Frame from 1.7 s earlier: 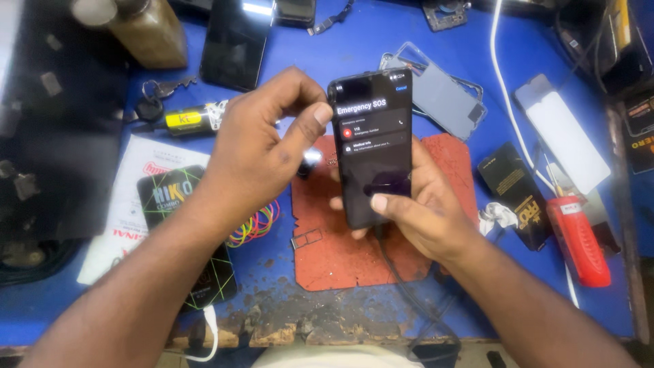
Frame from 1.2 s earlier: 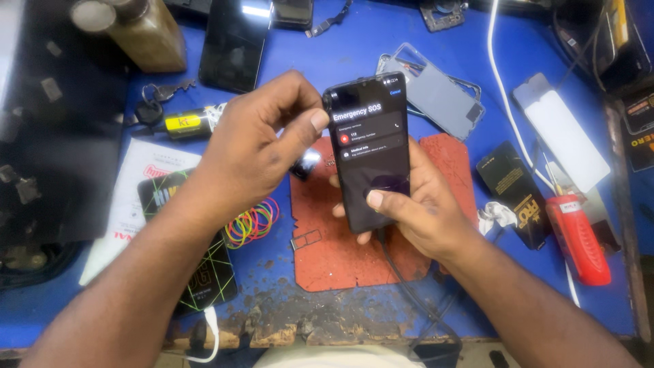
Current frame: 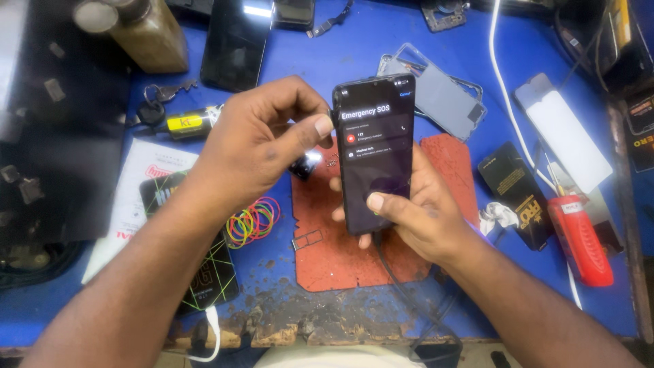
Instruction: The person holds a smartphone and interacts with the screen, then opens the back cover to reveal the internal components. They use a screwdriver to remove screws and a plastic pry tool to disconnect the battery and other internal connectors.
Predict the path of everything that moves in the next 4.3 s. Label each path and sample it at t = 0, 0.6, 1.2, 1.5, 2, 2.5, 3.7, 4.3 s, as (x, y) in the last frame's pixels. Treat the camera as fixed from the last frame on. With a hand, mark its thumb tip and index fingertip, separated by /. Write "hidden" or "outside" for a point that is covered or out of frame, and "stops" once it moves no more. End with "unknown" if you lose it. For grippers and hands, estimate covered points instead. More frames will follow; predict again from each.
left hand: (329, 124)/(328, 127) (330, 123)/(331, 122) (326, 117)/(332, 117) (307, 102)/(318, 99) (310, 102)/(318, 105) (325, 113)/(323, 111) (320, 117)/(314, 122) (314, 133)/(338, 89)
right hand: (375, 196)/(370, 135) (375, 197)/(366, 140) (371, 190)/(367, 139) (371, 192)/(369, 131) (371, 195)/(366, 139) (369, 196)/(365, 137) (366, 201)/(362, 141) (372, 205)/(361, 145)

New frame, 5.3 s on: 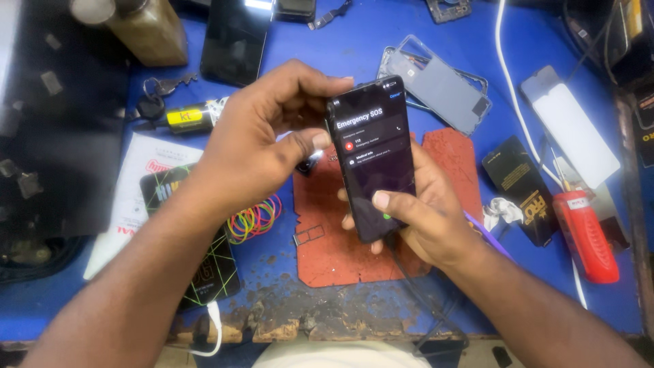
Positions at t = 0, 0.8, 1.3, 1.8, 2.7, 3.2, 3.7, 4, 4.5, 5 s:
left hand: (326, 136)/(344, 93) (320, 140)/(324, 112) (318, 133)/(338, 92) (319, 126)/(342, 86) (326, 130)/(345, 88) (327, 130)/(343, 96) (324, 128)/(343, 86) (324, 117)/(315, 105) (330, 124)/(321, 116) (322, 114)/(321, 113)
right hand: (379, 196)/(369, 136) (369, 208)/(358, 148) (376, 202)/(369, 137) (376, 198)/(370, 132) (382, 201)/(368, 148) (379, 207)/(366, 145) (375, 203)/(370, 136) (376, 202)/(373, 132) stops

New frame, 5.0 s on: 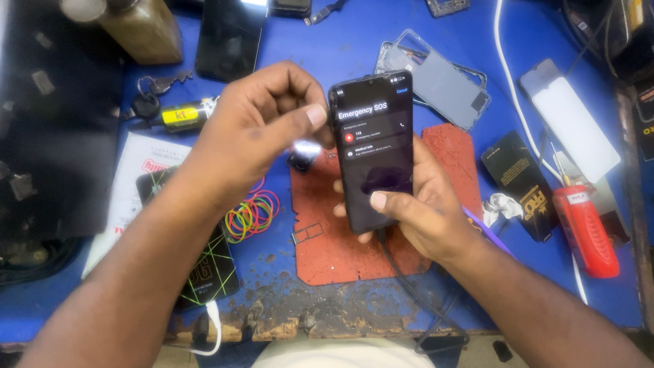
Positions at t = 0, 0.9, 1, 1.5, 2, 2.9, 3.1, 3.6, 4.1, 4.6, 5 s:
black smartphone with open back: (373, 151) (379, 154) (379, 158) (373, 157) (372, 158) (373, 151) (374, 149) (374, 149) (406, 132) stops
silver SIM card tray: hidden (342, 110) (343, 113) hidden hidden (324, 118) (325, 118) (322, 119) (331, 155) (331, 197) (331, 196)
left hand: (319, 113)/(319, 112) (321, 105)/(330, 99) (319, 105)/(331, 102) (334, 123)/(321, 118) (327, 122)/(318, 127) (320, 121)/(320, 107) (316, 119)/(323, 105) (318, 117)/(324, 111) (318, 153)/(331, 151) (316, 189)/(319, 189) (335, 175)/(327, 161)
right hand: (378, 198)/(371, 130) (389, 188)/(368, 137) (392, 190)/(366, 138) (376, 197)/(365, 146) (376, 197)/(364, 144) (378, 189)/(372, 133) (380, 189)/(372, 132) (378, 189)/(370, 134) (402, 168)/(396, 122) (407, 176)/(401, 126) (406, 174)/(402, 123)

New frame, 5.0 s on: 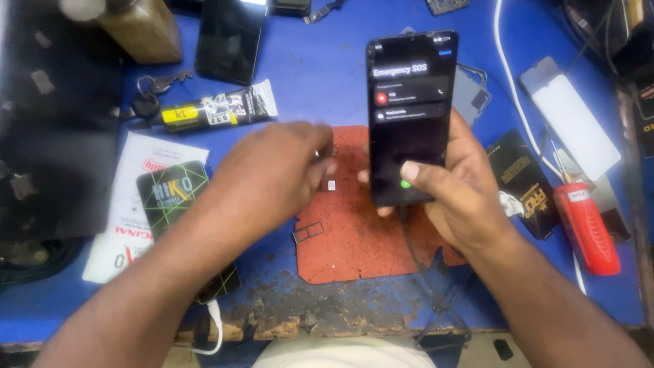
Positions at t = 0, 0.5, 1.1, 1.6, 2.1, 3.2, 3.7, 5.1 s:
black smartphone with open back: (412, 120) (337, 134) (332, 144) (330, 143) (321, 137) (369, 275) stops
pale blue precision screwdriver: hidden hidden hidden (479, 225) (479, 225) (556, 216) (472, 230) (432, 200)
left hand: (331, 164)/(323, 149) (341, 157)/(367, 67) (323, 177)/(377, 80) (319, 170)/(370, 82) (328, 144)/(361, 72) (378, 240)/(386, 215) (383, 239)/(386, 203) (377, 248)/(380, 204)
right hand: (408, 164)/(404, 109) (358, 206)/(368, 133) (379, 178)/(383, 152) (468, 112)/(475, 96) (497, 107)/(497, 100) (519, 226)/(542, 211) (435, 231)/(496, 207) (411, 214)/(434, 168)

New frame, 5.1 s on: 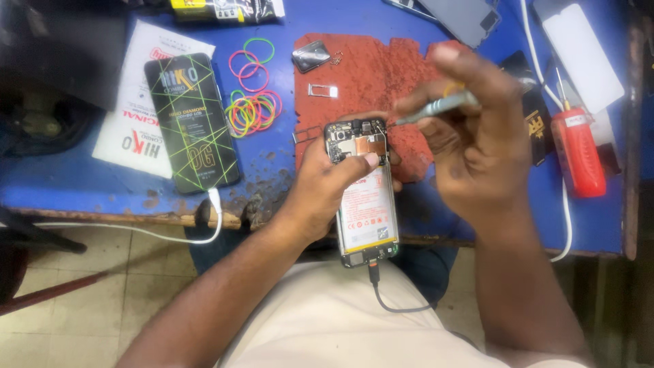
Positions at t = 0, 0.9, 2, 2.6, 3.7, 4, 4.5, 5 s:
black smartphone with open back: (363, 191) (365, 195) (367, 194) (364, 193) (356, 194) (351, 193) stops
pale blue precision screwdriver: (434, 107) (443, 100) (460, 93) (468, 97) (515, 10) (484, 89) (464, 89) (464, 89)
thin flat pry blade: (445, 155) (445, 155) (445, 155) (445, 155) (445, 155) (445, 155) (427, 153) (401, 144)
left hand: (371, 162)/(381, 118) (372, 171)/(383, 117) (379, 174)/(388, 116) (370, 176)/(383, 116) (308, 131)/(374, 116) (288, 127)/(378, 112) (285, 132)/(373, 116) (293, 133)/(374, 119)
right hand: (409, 125)/(443, 69) (409, 118)/(450, 63) (415, 119)/(464, 49) (424, 121)/(483, 57) (478, 52)/(488, 39) (474, 108)/(497, 88) (437, 162)/(447, 153) (418, 159)/(410, 135)

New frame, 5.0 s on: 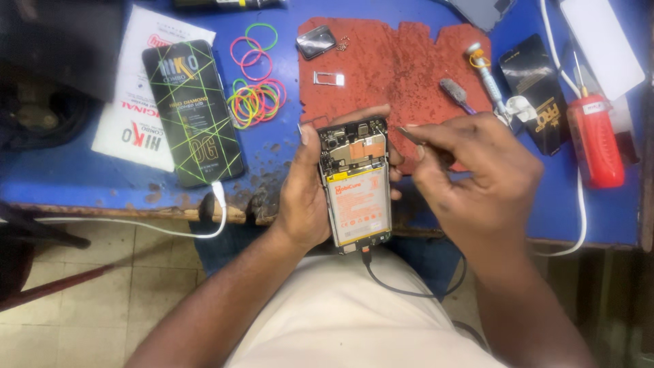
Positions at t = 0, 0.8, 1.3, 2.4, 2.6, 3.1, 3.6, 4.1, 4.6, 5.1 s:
black smartphone with open back: (357, 185) (363, 187) (364, 196) (363, 198) (362, 198) (360, 195) (360, 195) (355, 192) (351, 189) (356, 190)
thin flat pry blade: (410, 136) (400, 125) (411, 138) (403, 141) (402, 142) (402, 136) (403, 135) (345, 155) (334, 155) (347, 157)
left hand: (297, 126)/(381, 110) (312, 132)/(386, 117) (313, 133)/(392, 131) (316, 127)/(393, 129) (319, 134)/(389, 130) (321, 138)/(379, 132) (324, 134)/(377, 133) (318, 134)/(367, 127) (312, 132)/(360, 125) (313, 131)/(362, 124)
right hand: (428, 152)/(420, 127) (415, 148)/(407, 121) (435, 140)/(416, 135) (411, 134)/(409, 137) (411, 133)/(408, 137) (412, 137)/(407, 136) (420, 135)/(417, 111) (372, 169)/(367, 149) (351, 186)/(347, 161) (370, 168)/(363, 147)

